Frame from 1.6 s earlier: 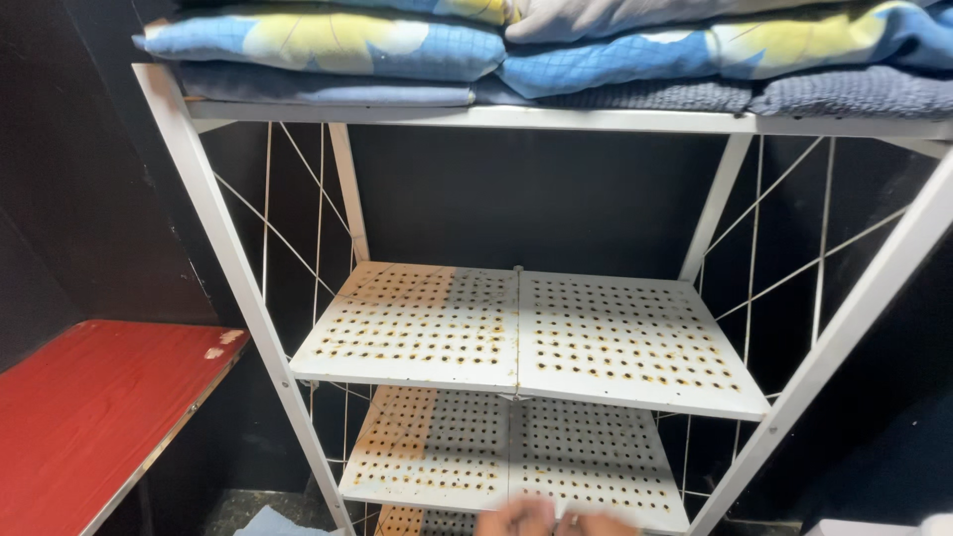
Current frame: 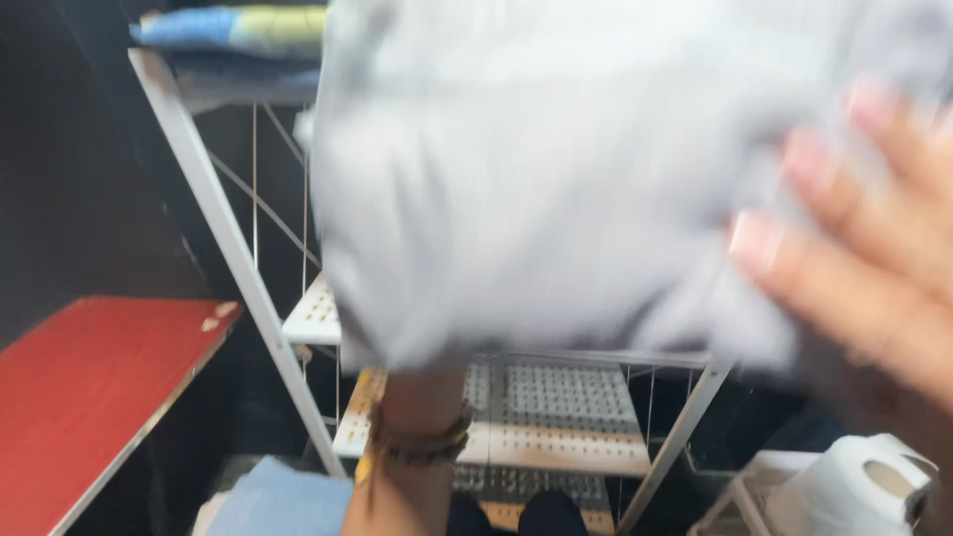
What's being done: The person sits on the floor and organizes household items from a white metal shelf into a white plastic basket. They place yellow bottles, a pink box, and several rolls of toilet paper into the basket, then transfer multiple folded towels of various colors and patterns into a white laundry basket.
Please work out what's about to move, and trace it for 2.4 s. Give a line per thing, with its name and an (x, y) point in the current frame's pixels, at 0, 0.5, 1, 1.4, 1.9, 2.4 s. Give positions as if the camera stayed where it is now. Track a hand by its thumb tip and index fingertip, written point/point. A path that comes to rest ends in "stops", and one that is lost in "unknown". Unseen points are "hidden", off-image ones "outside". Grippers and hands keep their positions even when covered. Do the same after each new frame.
folded grey cloth with white tree pattern: (581, 179) outside outside outside outside outside
left hand: (443, 222)/(437, 223) (421, 522)/(432, 522) outside/(467, 517) outside outside outside
right hand: (779, 299)/(751, 224) outside outside/(531, 477) outside outside outside/(565, 533)

